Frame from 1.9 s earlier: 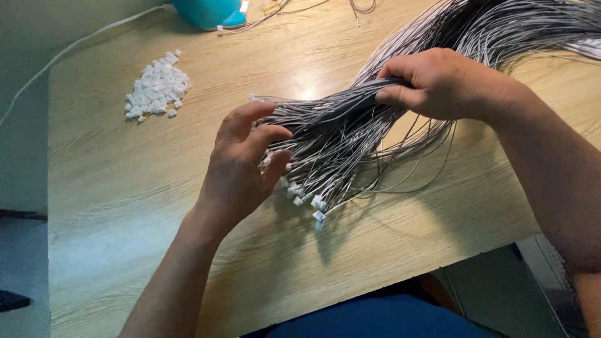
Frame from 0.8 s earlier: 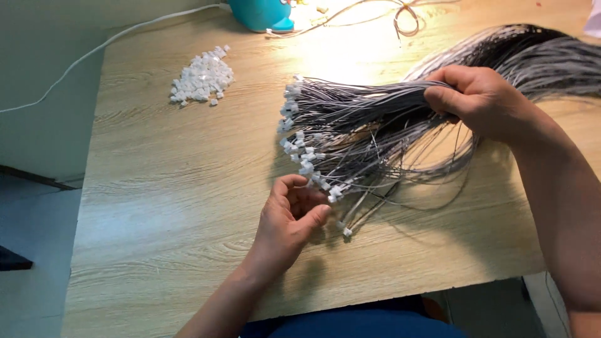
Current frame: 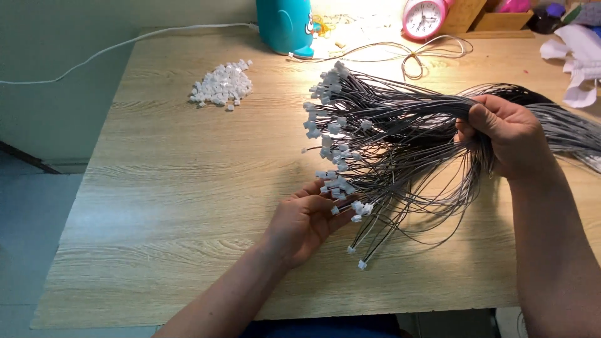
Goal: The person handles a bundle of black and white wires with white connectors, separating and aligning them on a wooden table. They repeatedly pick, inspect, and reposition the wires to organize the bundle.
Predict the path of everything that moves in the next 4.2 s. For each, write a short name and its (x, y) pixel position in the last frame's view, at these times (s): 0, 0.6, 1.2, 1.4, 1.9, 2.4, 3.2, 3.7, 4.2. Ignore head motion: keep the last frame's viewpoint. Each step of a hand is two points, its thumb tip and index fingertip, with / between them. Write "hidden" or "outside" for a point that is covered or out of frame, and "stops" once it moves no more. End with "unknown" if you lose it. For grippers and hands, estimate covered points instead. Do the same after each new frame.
bundle of black and white wires with white connectors: (446, 127) (435, 128) (437, 136) (441, 136) (441, 133) (418, 141) (427, 154) (436, 157) (435, 155)
left hand: (335, 205)/(339, 185) (335, 190)/(343, 184) (302, 154)/(313, 149) (303, 156)/(312, 149) (302, 153)/(310, 145) (301, 133)/(311, 130) stops
right hand: (474, 109)/(463, 111) (475, 109)/(466, 115) (487, 119)/(473, 117) (491, 121)/(474, 119) (488, 114)/(473, 119) (429, 125)/(429, 123) (379, 232)/(379, 230) (413, 255)/(412, 253) (357, 220)/(364, 210)

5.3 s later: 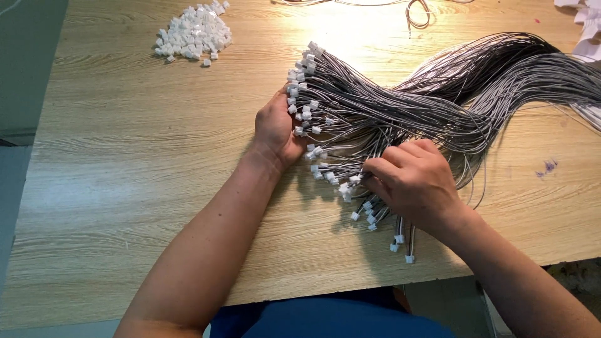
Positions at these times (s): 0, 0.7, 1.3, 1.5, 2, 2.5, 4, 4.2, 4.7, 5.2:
right hand: (363, 175)/(368, 167) (400, 185)/(388, 185) (359, 190)/(365, 177) (367, 173)/(371, 174) (379, 162)/(380, 169) (373, 165)/(376, 165) (374, 162)/(375, 166) (376, 174)/(375, 176) (353, 163)/(350, 150) (344, 172)/(354, 159)

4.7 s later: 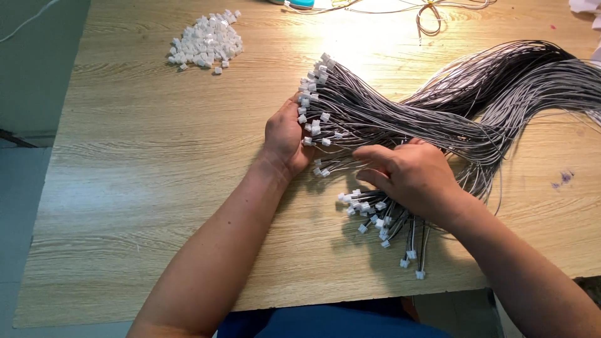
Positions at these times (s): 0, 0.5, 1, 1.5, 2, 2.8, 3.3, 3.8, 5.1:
bundle of black and white wires with white connectors: (449, 127) (454, 129) (454, 132) (456, 133) (460, 132) (458, 135) (461, 133) (461, 133) (456, 140)
left hand: (305, 93)/(313, 94) (306, 93)/(312, 96) (306, 93)/(312, 96) (304, 97)/(311, 101) (302, 97)/(310, 101) (306, 95)/(315, 99) (304, 102)/(309, 101) (303, 107)/(308, 104) (306, 101)/(315, 97)
right hand: (362, 172)/(360, 159) (353, 181)/(364, 169) (357, 158)/(357, 142) (385, 143)/(380, 146) (384, 176)/(384, 173) (353, 150)/(363, 140) (393, 124)/(394, 129) (400, 115)/(400, 123) (350, 149)/(343, 136)

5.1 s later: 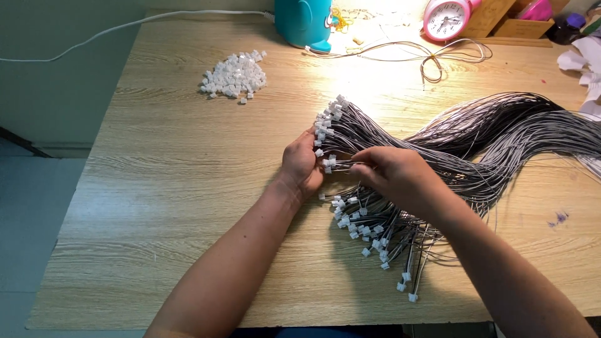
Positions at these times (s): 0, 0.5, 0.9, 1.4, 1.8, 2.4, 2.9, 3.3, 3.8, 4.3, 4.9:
bundle of black and white wires with white connectors: (451, 167) (452, 168) (454, 167) (456, 169) (454, 169) (460, 169) (463, 161) (465, 161) (465, 164) (483, 165) (483, 166)
left hand: (318, 126)/(326, 124) (317, 128)/(325, 125) (318, 129)/(326, 125) (320, 129)/(328, 125) (318, 130)/(325, 128) (318, 126)/(328, 123) (318, 127)/(327, 121) (316, 128)/(326, 124) (322, 119)/(333, 114) (334, 109)/(348, 103) (337, 105)/(352, 103)
right hand: (357, 169)/(351, 158) (365, 153)/(364, 162) (367, 157)/(365, 161) (369, 161)/(368, 141) (373, 150)/(375, 147) (387, 141)/(386, 143) (402, 136)/(401, 137) (396, 134)/(399, 137) (390, 141)/(396, 129) (397, 133)/(398, 123) (400, 133)/(401, 137)

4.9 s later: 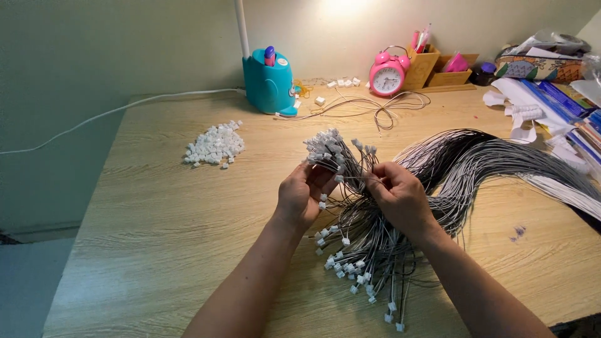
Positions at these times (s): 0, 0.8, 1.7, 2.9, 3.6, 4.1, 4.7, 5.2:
bundle of black and white wires with white connectors: (437, 195) (428, 199) (422, 202) (426, 216) (423, 213) (424, 205) stops
left hand: (309, 159)/(321, 156) (318, 157)/(328, 157) (312, 162)/(320, 167) (316, 158)/(327, 153) (308, 155)/(316, 148) (302, 178)/(314, 171) (293, 180)/(305, 177) (299, 169)/(313, 165)
right hand: (365, 177)/(367, 179) (338, 190)/(359, 156) (359, 209)/(354, 201) (443, 246)/(440, 223) (423, 213)/(397, 169) (555, 160)/(524, 114) (431, 208)/(388, 167) (412, 202)/(400, 185)

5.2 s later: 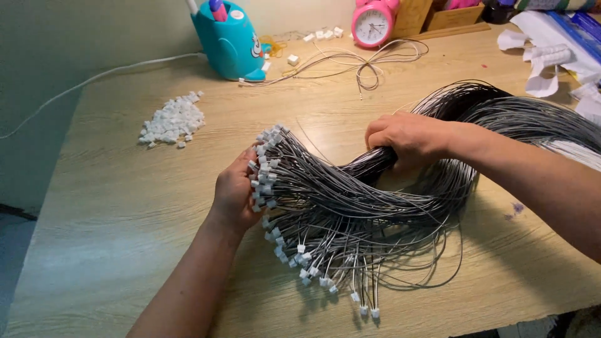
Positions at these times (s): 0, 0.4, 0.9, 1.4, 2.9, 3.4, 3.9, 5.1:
bundle of black and white wires with white connectors: (399, 178) (401, 155) (439, 101) (399, 187) stops
left hand: (253, 145)/(269, 140) (242, 126)/(259, 119) (305, 134)/(315, 136) (297, 271)/(305, 271) (263, 239)/(275, 230) (262, 218)/(276, 209) (258, 209)/(272, 201) (254, 208)/(265, 200)
right hand: (392, 177)/(378, 156) (385, 146)/(376, 127) (426, 78)/(420, 63) (397, 165)/(384, 162) (401, 160)/(381, 163) (400, 159)/(381, 163) (396, 162)/(383, 163) (403, 199)/(381, 176)

